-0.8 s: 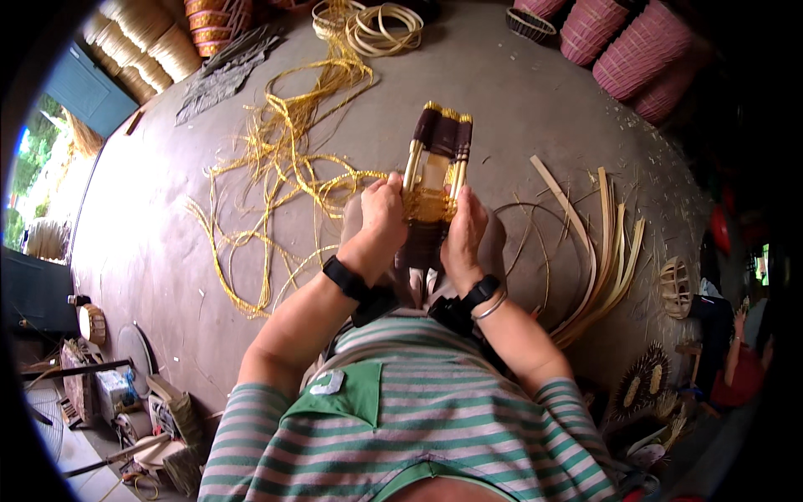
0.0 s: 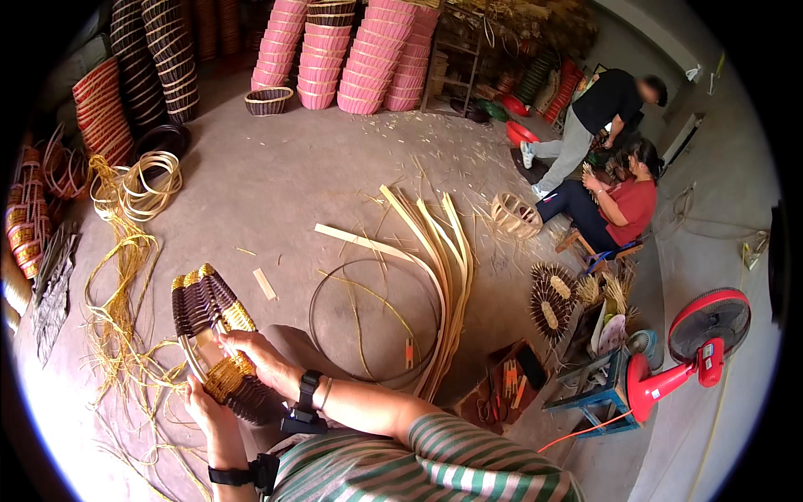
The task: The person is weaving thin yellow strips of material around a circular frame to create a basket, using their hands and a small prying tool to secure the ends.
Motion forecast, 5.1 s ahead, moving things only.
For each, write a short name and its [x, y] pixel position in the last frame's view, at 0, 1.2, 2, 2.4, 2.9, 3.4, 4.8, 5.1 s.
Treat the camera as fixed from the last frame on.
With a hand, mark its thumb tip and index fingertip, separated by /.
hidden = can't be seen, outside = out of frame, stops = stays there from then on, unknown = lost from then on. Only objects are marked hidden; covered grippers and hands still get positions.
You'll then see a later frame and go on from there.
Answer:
brown and yellow woven basket: [226, 345] [223, 348] [221, 345] [230, 345] [228, 351] [224, 346] [210, 357] [216, 362]
long thin yellow weaving strand: [163, 373] [179, 390] [235, 401] [254, 343] [218, 356] [205, 381] [298, 301] [301, 297]
left hand: [189, 373]/[198, 365] [199, 368]/[211, 364] [219, 368]/[209, 361] [223, 363]/[223, 359] [219, 358]/[214, 363] [213, 365]/[208, 370] [176, 360]/[182, 354] [180, 362]/[187, 359]
right hand: [224, 338]/[218, 344] [222, 335]/[226, 337] [225, 343]/[219, 345] [265, 311]/[257, 315] [185, 314]/[187, 316] [231, 342]/[218, 346] [348, 268]/[347, 267] [354, 267]/[364, 272]

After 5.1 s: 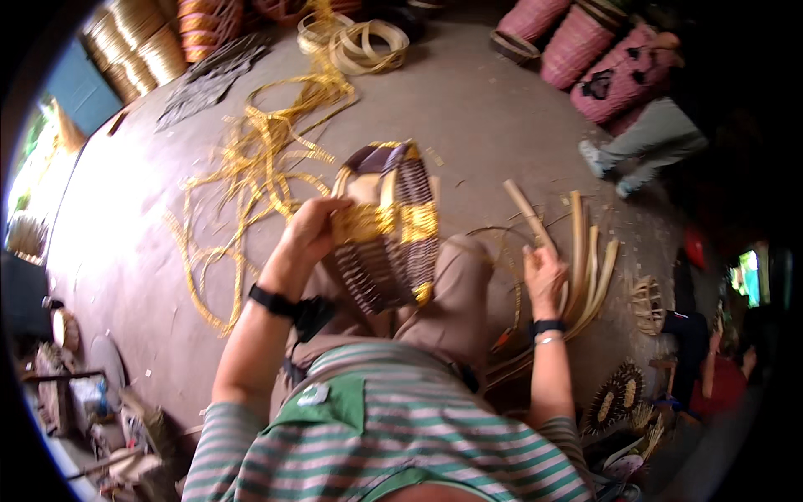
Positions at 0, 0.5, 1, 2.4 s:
brown and yellow woven basket: [386, 226] [384, 212] [357, 193] [409, 230]
long thin yellow weaving strand: [483, 230] [494, 272] [475, 294] [338, 209]
left hand: [350, 202]/[359, 204] [343, 196]/[349, 197] [317, 187]/[320, 186] [376, 255]/[385, 238]
right hand: [545, 241]/[546, 251] [587, 280]/[585, 289] [608, 304]/[601, 312] [425, 228]/[416, 229]

